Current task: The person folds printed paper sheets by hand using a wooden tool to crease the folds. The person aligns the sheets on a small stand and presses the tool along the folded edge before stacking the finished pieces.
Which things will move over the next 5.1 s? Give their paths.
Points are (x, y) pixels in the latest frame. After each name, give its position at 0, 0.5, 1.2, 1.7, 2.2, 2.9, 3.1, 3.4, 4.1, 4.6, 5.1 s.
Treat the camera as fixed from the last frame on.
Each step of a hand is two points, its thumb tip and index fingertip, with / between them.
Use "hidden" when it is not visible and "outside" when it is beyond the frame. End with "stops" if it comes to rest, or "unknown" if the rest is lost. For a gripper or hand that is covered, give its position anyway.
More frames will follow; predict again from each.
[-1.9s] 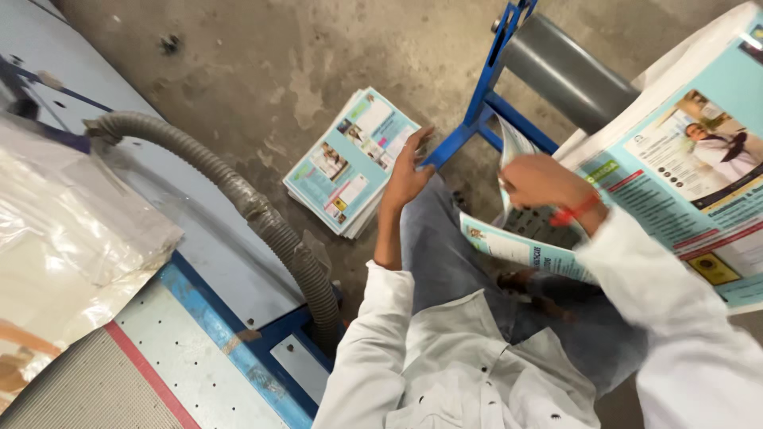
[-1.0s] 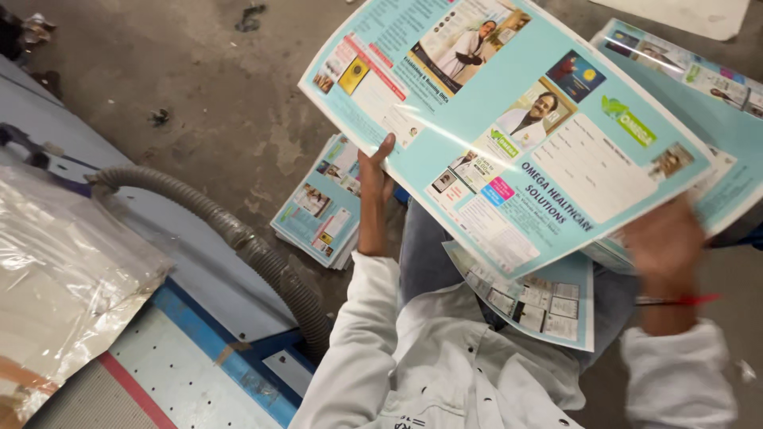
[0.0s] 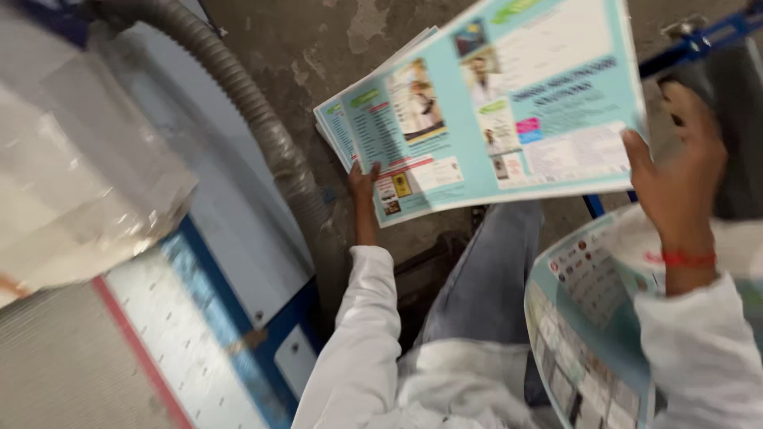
bundle of teal printed sheets: (483, 113) (406, 68) (435, 125) stops
long red tool with wooden handle: hidden hidden (531, 207) (524, 196) (515, 184) (659, 401) outside outside outside outside outside
large roll of laminated printed sheets: (703, 262) (703, 262) (703, 262) (703, 262) (703, 262) (703, 262) (703, 262) outside outside outside outside
left hand: (380, 156)/(373, 149) (351, 124)/(344, 120) (327, 149)/(314, 150) (375, 192)/(368, 188) (474, 174)/(478, 172) outside outside outside outside outside (760, 377)/outside
right hand: (632, 140)/(670, 108) (551, 195)/(553, 196) (558, 176)/(553, 187) (570, 157)/(565, 168) (508, 183)/(507, 189) (656, 415)/(633, 394) outside outside outside (762, 383)/(730, 362) outside

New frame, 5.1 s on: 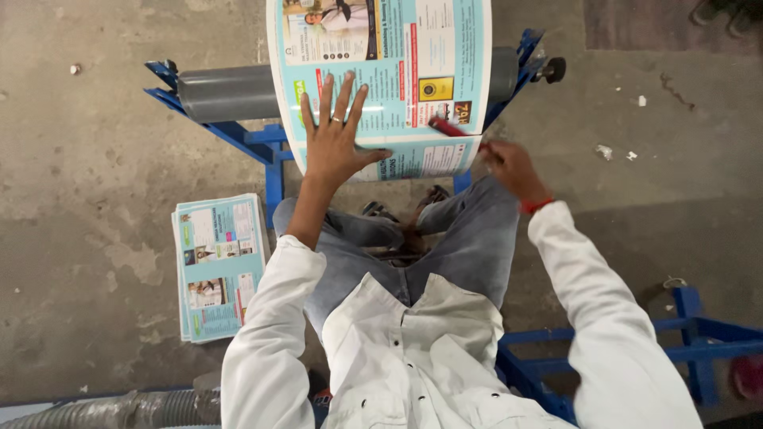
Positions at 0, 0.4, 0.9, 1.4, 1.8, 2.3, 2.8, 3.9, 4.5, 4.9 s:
long red tool with wooden handle: (467, 137) (476, 216) (492, 185) (476, 172) (482, 129) (430, 167) (477, 133) (477, 120) (425, 164) (475, 104)
large roll of laminated printed sheets: (381, 77) (381, 77) (377, 76) (379, 105) (379, 90) (380, 113) (380, 73) (380, 86) (381, 108) (380, 97)
bundle of teal printed sheets: hidden hidden outside (355, 11) (366, 3) (364, 23) outside outside (363, 32) (364, 8)
left hand: (388, 163)/(362, 94) (396, 137)/(362, 68) outside (331, 73)/(335, 16) (354, 50)/outside (352, 92)/(350, 33) (337, 8)/outside (309, 20)/outside (332, 91)/(329, 35) (328, 67)/(327, 13)
right hand: (483, 152)/(485, 150) (490, 213)/(492, 211) (493, 186)/(481, 197) (476, 174)/(466, 183) (483, 126)/(472, 132) (426, 166)/(423, 178) (474, 132)/(464, 143) (475, 114)/(465, 125) (424, 163)/(416, 171) (470, 103)/(457, 111)

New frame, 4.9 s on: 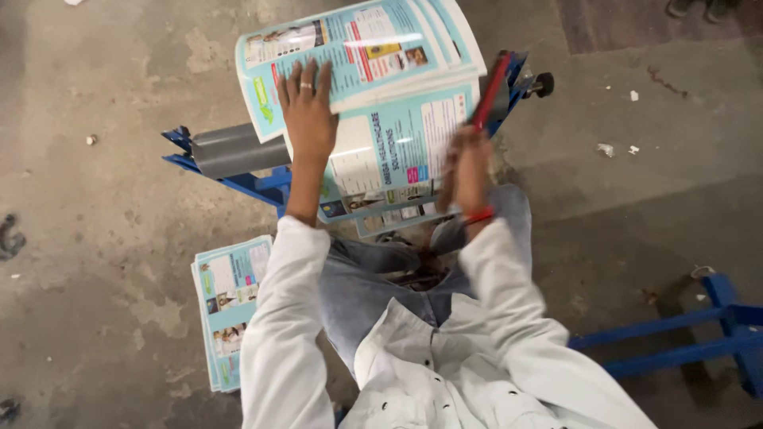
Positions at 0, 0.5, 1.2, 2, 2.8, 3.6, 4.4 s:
long red tool with wooden handle: (473, 129) (469, 134) (443, 160) (452, 150) (467, 140) (473, 129) (480, 131)
large roll of laminated printed sheets: (381, 133) (380, 111) (383, 122) (383, 110) (385, 113) (381, 126) (389, 130)
bundle of teal printed sheets: (358, 57) (338, 21) (352, 41) (348, 16) (349, 20) (348, 43) (350, 53)
left hand: (330, 113)/(325, 67) (311, 57)/(295, 23) (317, 91)/(303, 47) (320, 63)/(306, 28) (312, 68)/(303, 31) (323, 89)/(308, 44) (329, 101)/(314, 55)
right hand: (468, 128)/(456, 137) (461, 127)/(455, 138) (441, 161)/(434, 171) (447, 148)/(441, 158) (461, 139)/(455, 147) (468, 119)/(462, 129) (476, 121)/(469, 129)

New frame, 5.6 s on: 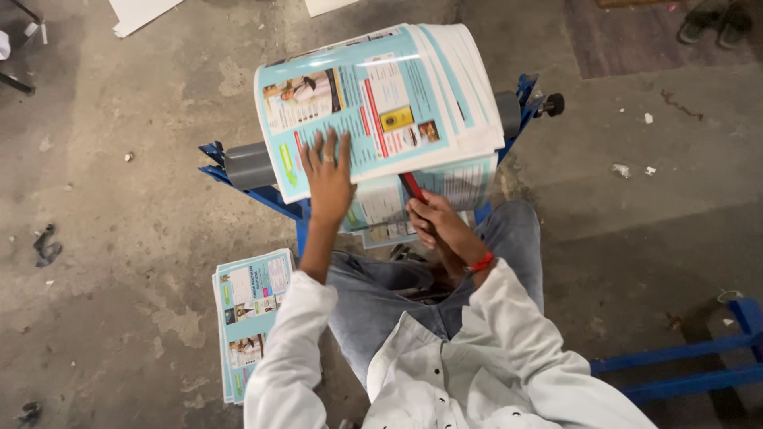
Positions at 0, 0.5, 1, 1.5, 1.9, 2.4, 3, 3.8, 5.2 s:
long red tool with wooden handle: (427, 214) (458, 159) (483, 156) (447, 210) (489, 146) (483, 146) (435, 223) (446, 198) (480, 370)
large roll of laminated printed sheets: (399, 188) (402, 163) (395, 135) (396, 181) (397, 152) (397, 125) (401, 198) (402, 183) (304, 84)
bundle of teal printed sheets: (376, 107) (379, 85) (375, 58) (384, 99) (378, 80) (375, 48) (375, 111) (375, 104) (415, 170)
left hand: (346, 177)/(343, 133) (355, 150)/(348, 108) (339, 87)/(334, 58) (352, 166)/(348, 122) (354, 138)/(345, 93) (348, 83)/(336, 53) (358, 186)/(348, 146) (344, 145)/(344, 118) (406, 296)/(399, 263)
right hand: (410, 202)/(407, 213) (453, 158)/(453, 150) (474, 148)/(468, 157) (424, 193)/(422, 202) (467, 142)/(462, 152) (469, 141)/(464, 152) (417, 197)/(414, 207) (429, 174)/(428, 188) (509, 227)/(514, 215)

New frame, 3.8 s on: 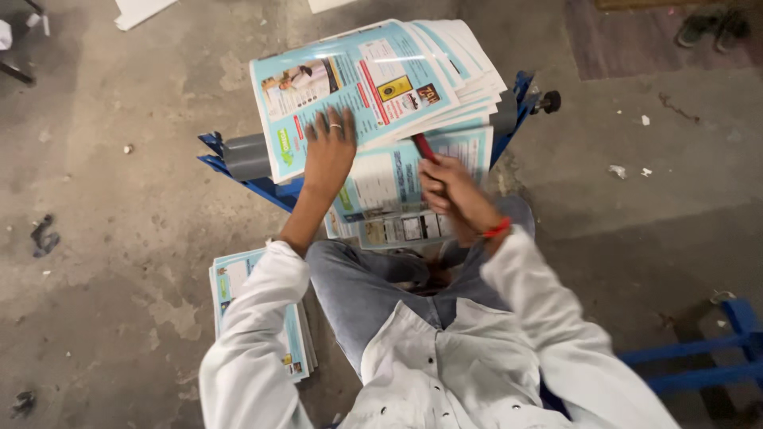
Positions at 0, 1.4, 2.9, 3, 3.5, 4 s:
long red tool with wooden handle: (439, 176) (471, 346) stops
large roll of laminated printed sheets: (399, 173) (357, 82) stops
bundle of teal printed sheets: (372, 89) (411, 157) (400, 171) (406, 169) (416, 174) (417, 201)
left hand: (341, 130)/(341, 103) (401, 282)/(394, 248) (356, 297)/(353, 280) (353, 296)/(342, 280) (272, 327)/(277, 314) (240, 305)/(247, 308)
right hand: (424, 159)/(423, 173) (504, 215)/(509, 203) (452, 199)/(443, 192) (459, 167)/(450, 158) (453, 244)/(452, 260) (563, 152)/(548, 139)

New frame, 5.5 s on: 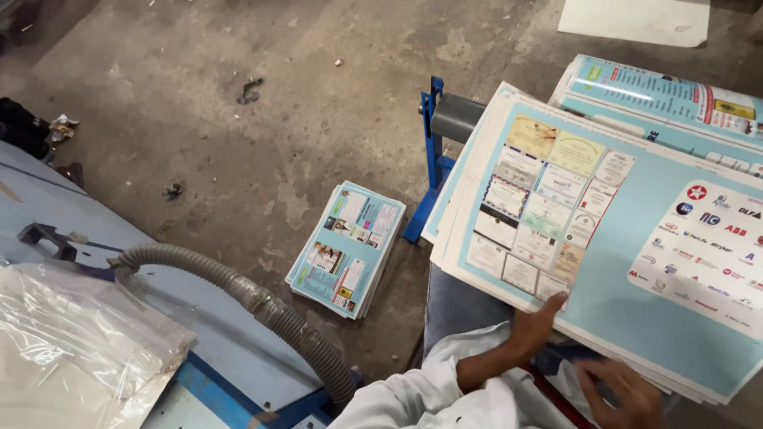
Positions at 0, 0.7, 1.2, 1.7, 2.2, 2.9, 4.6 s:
long red tool with wooden handle: (558, 397) outside outside outside outside hidden (542, 379)
bundle of teal printed sheets: (620, 238) (615, 221) (603, 203) (599, 212) (573, 206) (563, 208) (586, 233)
left hand: (567, 301)/(565, 294) (597, 322)/(598, 316) (612, 326)/(616, 314) (581, 288)/(586, 283) (563, 289)/(569, 278) (493, 287)/(506, 276) (458, 197)/(452, 206)
right hand: (589, 371)/(589, 363) outside outside outside outside outside unknown

